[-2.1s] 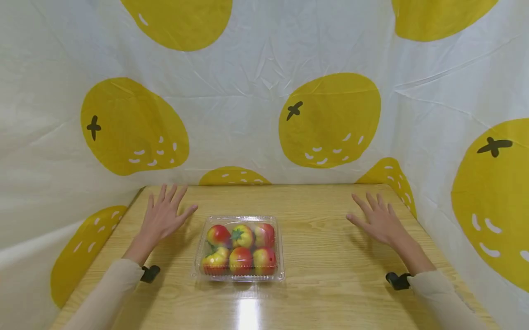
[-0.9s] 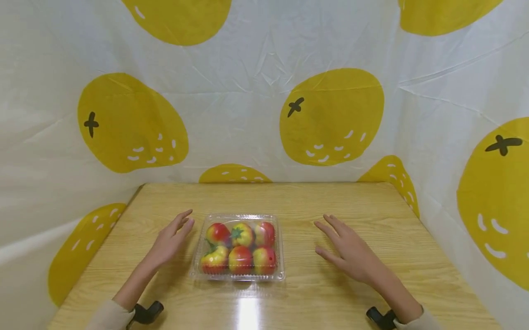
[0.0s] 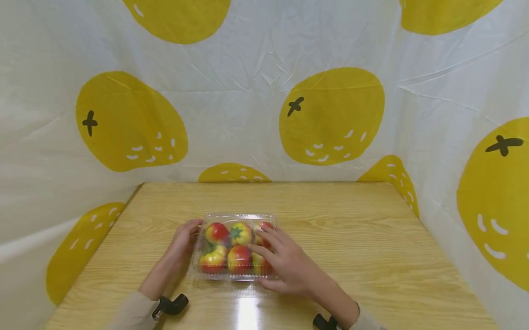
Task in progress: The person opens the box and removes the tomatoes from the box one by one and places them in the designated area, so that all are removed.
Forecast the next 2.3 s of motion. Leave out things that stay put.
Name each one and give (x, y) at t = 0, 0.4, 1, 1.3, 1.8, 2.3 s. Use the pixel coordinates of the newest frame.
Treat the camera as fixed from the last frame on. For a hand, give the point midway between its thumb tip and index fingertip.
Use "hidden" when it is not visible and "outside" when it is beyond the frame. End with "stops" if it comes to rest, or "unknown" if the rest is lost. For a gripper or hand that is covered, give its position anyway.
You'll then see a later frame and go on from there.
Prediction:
left hand: (206, 224) (206, 224) (206, 224) (206, 226) (205, 238) (205, 247)
right hand: (256, 265) (242, 270) stops

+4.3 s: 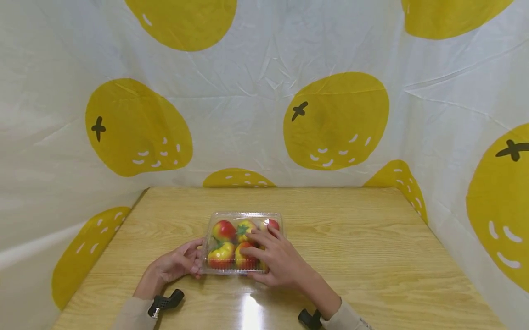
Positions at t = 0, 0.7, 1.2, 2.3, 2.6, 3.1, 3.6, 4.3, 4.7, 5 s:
left hand: (211, 258) (214, 258) (213, 257) (213, 259) (214, 260) (212, 254) (213, 247) (214, 228) stops
right hand: (248, 266) (249, 265) (250, 265) (250, 265) (249, 265) (254, 263) (257, 262) (258, 264) (258, 262) (257, 259)

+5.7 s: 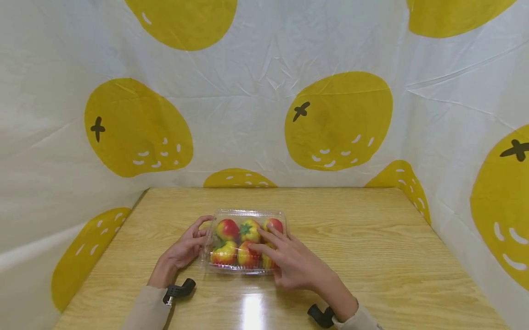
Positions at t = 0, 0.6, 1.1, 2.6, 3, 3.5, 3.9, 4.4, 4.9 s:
right hand: (267, 259) (267, 259) (267, 260) (270, 256) (273, 247) (276, 242) (277, 229) (274, 202) (279, 183)

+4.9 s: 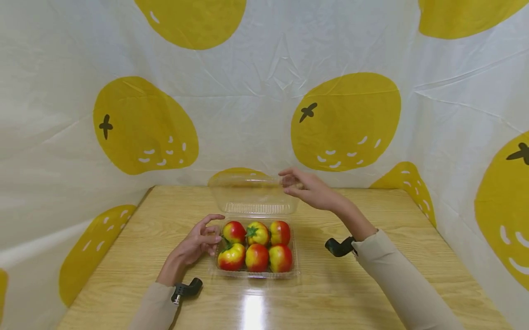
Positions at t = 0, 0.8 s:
right hand: (286, 183) (295, 178)

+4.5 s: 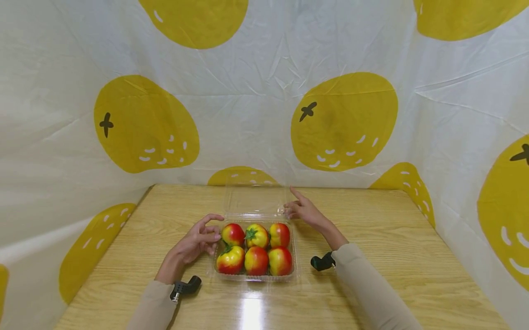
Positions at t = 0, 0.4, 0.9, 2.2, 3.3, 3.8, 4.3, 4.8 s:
right hand: (295, 196) (295, 199) (296, 202) (291, 203) (280, 235) (281, 234) (283, 232) (284, 227)

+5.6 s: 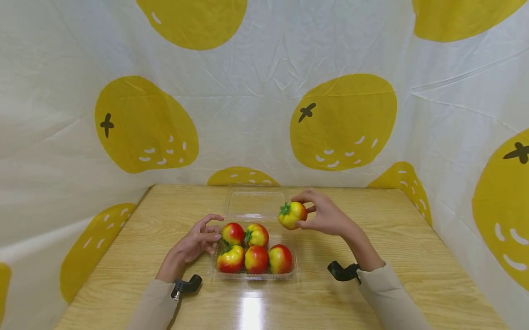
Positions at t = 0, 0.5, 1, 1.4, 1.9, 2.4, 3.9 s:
red and yellow tomato: (293, 215) (300, 213) (309, 212) (313, 210) (315, 207) (323, 205) (329, 209)
right hand: (298, 214) (308, 213) (318, 211) (322, 209) (324, 205) (333, 203) (340, 208)

